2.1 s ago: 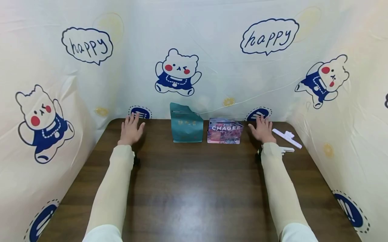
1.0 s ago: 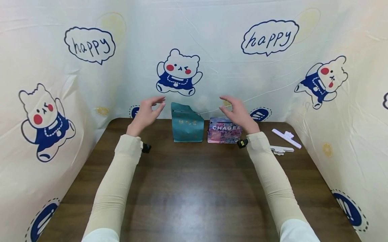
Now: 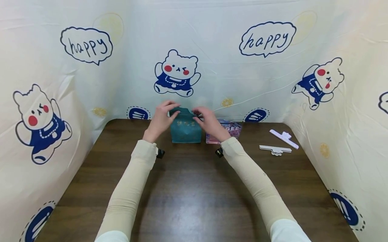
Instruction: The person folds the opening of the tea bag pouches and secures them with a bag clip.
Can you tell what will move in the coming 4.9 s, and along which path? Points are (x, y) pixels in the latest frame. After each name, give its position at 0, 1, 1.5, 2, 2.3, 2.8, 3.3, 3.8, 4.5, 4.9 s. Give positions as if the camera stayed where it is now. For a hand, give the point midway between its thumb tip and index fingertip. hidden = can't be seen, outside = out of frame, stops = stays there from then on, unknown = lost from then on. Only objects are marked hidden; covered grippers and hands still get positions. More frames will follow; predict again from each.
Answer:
teal tea pouch: (186, 127) (186, 127) (187, 131) (187, 138) stops
left hand: (175, 109) (176, 110) (178, 110) (178, 117) (178, 120) (178, 120) (181, 121) (180, 120) (184, 122) (184, 122)
right hand: (186, 115) (187, 114) (188, 114) (188, 121) (188, 124) (188, 125) stops

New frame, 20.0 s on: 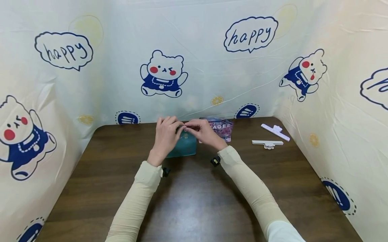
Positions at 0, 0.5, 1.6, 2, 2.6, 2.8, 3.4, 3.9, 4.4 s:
right hand: (178, 128) (178, 128) (182, 128) (183, 128) stops

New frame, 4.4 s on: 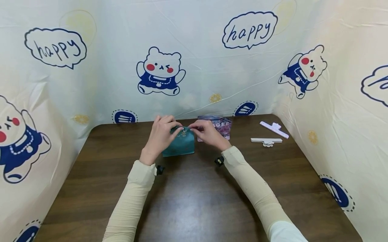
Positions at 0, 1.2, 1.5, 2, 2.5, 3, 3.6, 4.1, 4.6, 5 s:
white bag clip: (267, 141) (267, 141) (267, 141) (267, 141) (265, 142) (263, 144) (261, 145) (260, 149) (247, 144) (231, 136)
right hand: (183, 129) (217, 133) (233, 135) (253, 143) (258, 144) (257, 144) (253, 141) (251, 140) (241, 139) (227, 134)

